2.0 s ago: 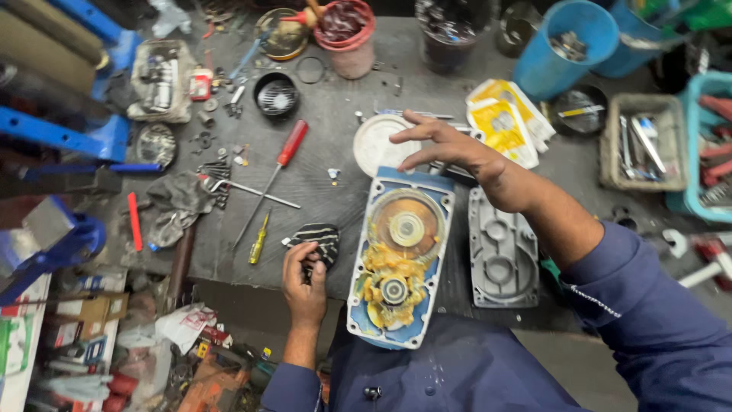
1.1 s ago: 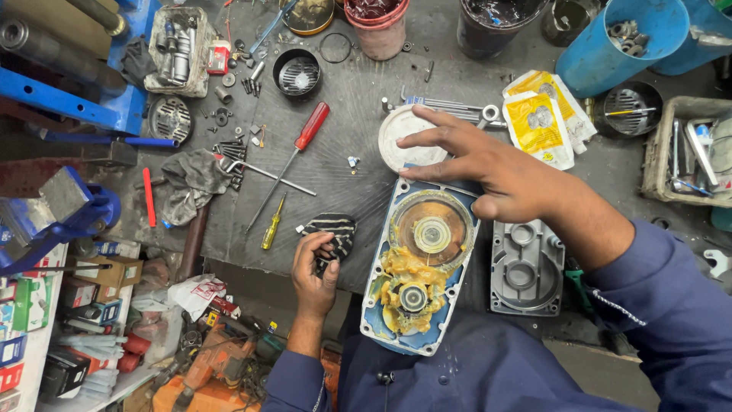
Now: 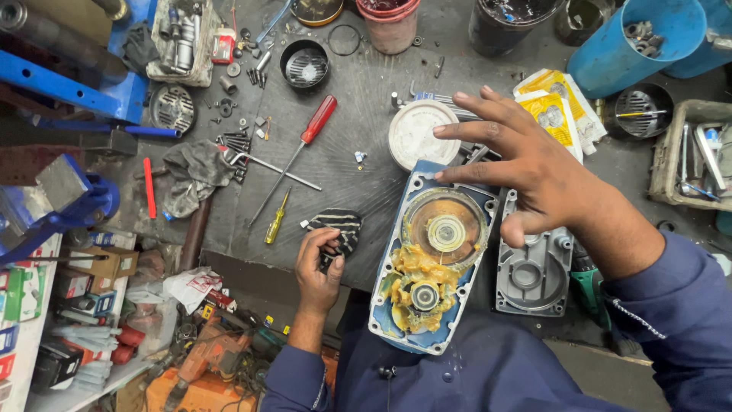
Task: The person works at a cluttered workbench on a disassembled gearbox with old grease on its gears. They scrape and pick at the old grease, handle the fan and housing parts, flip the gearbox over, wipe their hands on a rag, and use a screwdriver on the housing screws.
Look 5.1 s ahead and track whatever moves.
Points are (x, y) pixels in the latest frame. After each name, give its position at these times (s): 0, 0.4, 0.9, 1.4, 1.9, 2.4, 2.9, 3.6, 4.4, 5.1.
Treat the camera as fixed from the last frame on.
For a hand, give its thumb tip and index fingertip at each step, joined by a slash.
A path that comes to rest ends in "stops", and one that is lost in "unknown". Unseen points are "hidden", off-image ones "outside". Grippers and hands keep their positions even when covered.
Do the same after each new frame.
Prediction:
right hand: (510, 256)/(442, 177) (489, 245)/(423, 172) (495, 251)/(438, 178) (506, 264)/(456, 183) (501, 276)/(463, 185) (528, 274)/(475, 180) (502, 223)/(425, 169) (594, 232)/(485, 200) (527, 278)/(488, 204) (504, 304)/(491, 217)

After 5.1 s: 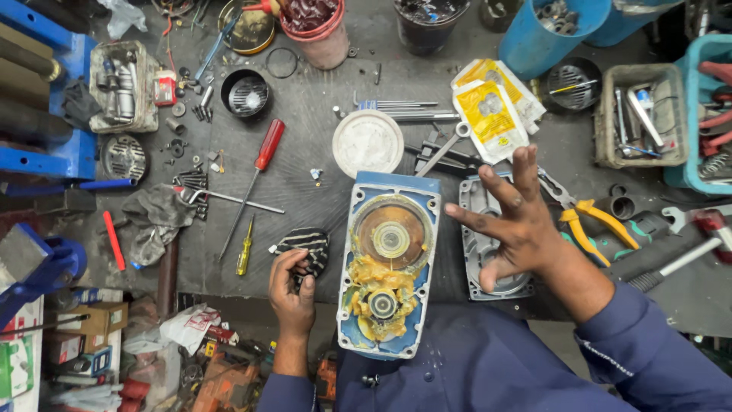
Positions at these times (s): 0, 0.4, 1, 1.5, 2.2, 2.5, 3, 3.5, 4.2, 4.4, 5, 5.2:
yellow-handled long-nose pliers: (578, 213) (578, 213) (578, 213) (578, 213) (578, 213) (578, 213) (578, 213) (578, 213) (575, 208) (599, 222) (586, 283) (581, 290)
small white and blue plastic piece: (316, 174) (316, 174) (316, 174) (292, 205) (263, 244) (270, 280) (287, 285) outside (475, 350) (472, 342) (493, 342) (492, 340)
black and white striped rag: (304, 250) (308, 249) (312, 257) (312, 257) (324, 253) (300, 263) (303, 268) stops
left hand: (313, 273)/(304, 253) (328, 258)/(317, 243) (331, 166)/(323, 146) (348, 161)/(346, 156) (269, 239)/(272, 228) (276, 278)/(277, 263) (291, 287)/(292, 269) outside/(310, 407) (466, 354)/(459, 326) (464, 348)/(455, 322) (483, 345)/(475, 319) (483, 345)/(474, 318)
right hand: (478, 291)/(450, 209) (458, 302)/(442, 220) (479, 385)/(535, 316) (357, 393)/(356, 391) (335, 262)/(341, 251) (309, 278)/(331, 237) (316, 270)/(317, 262) (445, 348)/(435, 338) (549, 214)/(588, 191) (578, 226)/(577, 220) (588, 300)/(559, 286) (572, 311)/(544, 294)

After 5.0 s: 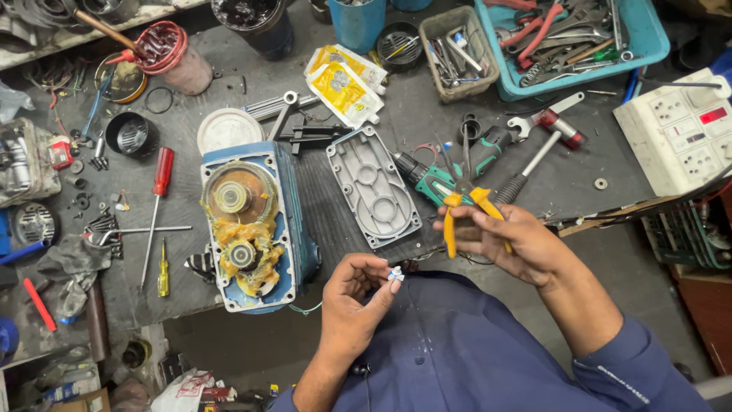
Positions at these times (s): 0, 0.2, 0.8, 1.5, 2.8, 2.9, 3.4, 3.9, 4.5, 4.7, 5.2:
yellow-handled long-nose pliers: (467, 200) (464, 207) (464, 231) (461, 232) (461, 258) (459, 263) (422, 234) (383, 256) (392, 270) (391, 269) (373, 281)
small white and blue plastic piece: (396, 275) (394, 274) (396, 211) (399, 223) (404, 248) (400, 255) (377, 205) (396, 206) (419, 225) (420, 224) (401, 219)
left hand: (397, 285)/(385, 264) (397, 284)/(383, 264) (399, 220)/(382, 203) (391, 231)/(374, 212) (397, 264)/(382, 234) (402, 269)/(382, 236) (459, 255)/(425, 209) (406, 259)/(390, 262) (403, 277)/(391, 272) (400, 276)/(388, 272) (389, 291)/(374, 276)
right hand: (480, 217)/(457, 215) (469, 230)/(448, 226) (473, 255)/(466, 235) (482, 247)/(476, 229) (471, 274)/(468, 242) (468, 276)/(466, 250) (424, 244)/(426, 226) (455, 270)/(437, 250) (509, 208)/(424, 230) (512, 203)/(427, 228) (527, 174)/(443, 194)

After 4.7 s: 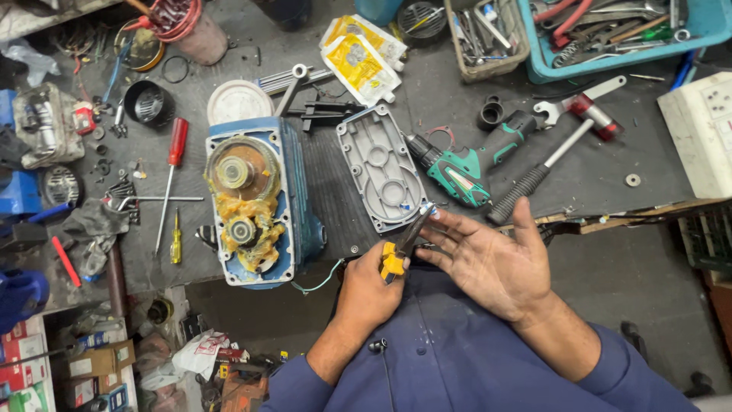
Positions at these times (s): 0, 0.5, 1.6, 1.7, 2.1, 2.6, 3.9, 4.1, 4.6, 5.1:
yellow-handled long-nose pliers: (396, 255) (382, 264) (226, 257) (226, 255) (224, 257) (230, 258) (239, 261) stops
small white and blue plastic piece: (431, 211) (410, 205) (189, 211) (190, 210) (190, 209) (198, 210) (206, 214) stops
left hand: (406, 263)/(394, 257) (393, 277)/(379, 260) (255, 256)/(256, 258) (256, 256)/(257, 256) (254, 260)/(254, 258) (261, 260)/(261, 260) (264, 264)/(267, 261) stops
right hand: (529, 196)/(436, 216) (549, 166)/(455, 182) (320, 205)/(323, 146) (320, 206)/(325, 148) (312, 229)/(321, 158) (308, 259)/(327, 171) (314, 222)/(316, 156) (328, 233)/(319, 159) (347, 229)/(320, 166) (331, 258)/(320, 183)

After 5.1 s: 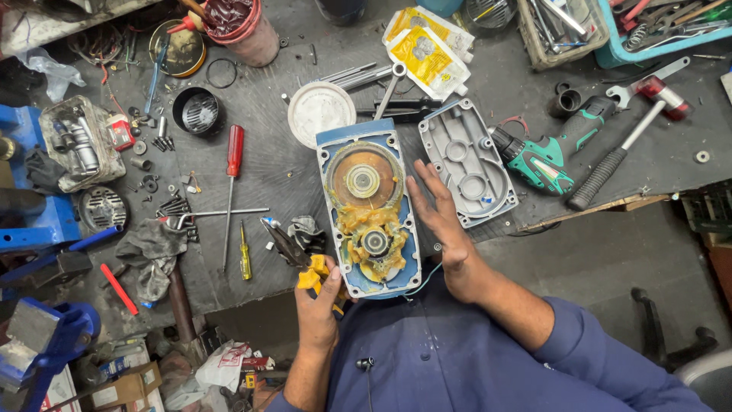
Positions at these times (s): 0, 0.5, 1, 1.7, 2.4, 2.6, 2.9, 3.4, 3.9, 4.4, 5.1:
yellow-handled long-nose pliers: (308, 270) (306, 270) (308, 271) (305, 270) (303, 272) (291, 284) (335, 357) (482, 308) (498, 303) (515, 310) (475, 266)
small white and blue plastic piece: (270, 221) (268, 223) (269, 223) (267, 222) (262, 225) (243, 244) (319, 352) (545, 256) (561, 252) (587, 265) (524, 222)
left hand: (336, 271)/(338, 269) (335, 273)/(337, 271) (335, 274)/(337, 271) (332, 273)/(334, 270) (327, 276)/(329, 270) (322, 281)/(321, 281) (389, 353)/(371, 348) (504, 337)/(504, 326) (528, 332)/(507, 335) (541, 333)/(517, 336) (478, 285)/(463, 269)
right hand: (460, 258)/(409, 182) (445, 216)/(399, 150) (451, 254)/(408, 175) (424, 276)/(411, 178) (411, 307)/(408, 208) (437, 307)/(425, 235) (473, 280)/(472, 244) (582, 279)/(521, 256) (584, 258)/(557, 255) (605, 262)/(582, 259) (623, 209)/(555, 222)

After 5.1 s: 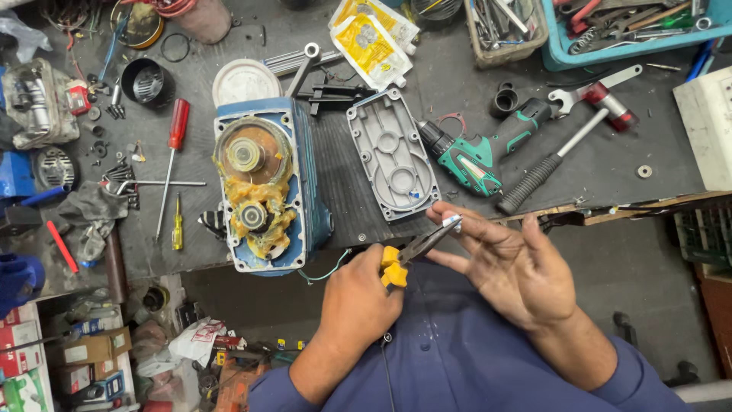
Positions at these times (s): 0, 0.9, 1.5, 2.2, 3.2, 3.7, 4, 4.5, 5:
yellow-handled long-nose pliers: (399, 262) (297, 292) (242, 258) (251, 249) (252, 252) (249, 254) (251, 256) (252, 259) (247, 262)
small white and blue plastic piece: (453, 222) (367, 251) (212, 226) (232, 211) (228, 212) (217, 216) (215, 219) (216, 220) (208, 224)
left hand: (400, 281)/(387, 263) (283, 291)/(263, 284) (269, 254)/(268, 258) (276, 250)/(278, 254) (277, 250)/(284, 253) (274, 253)/(282, 253) (274, 255)/(283, 257) (275, 257)/(283, 255) (269, 264)/(274, 258)
right hand: (532, 215)/(461, 221) (491, 214)/(389, 294) (400, 263)/(337, 195) (338, 290)/(355, 187) (354, 286)/(348, 209) (361, 294)/(351, 219) (370, 322)/(350, 257) (356, 317)/(339, 260) (366, 321)/(358, 267)

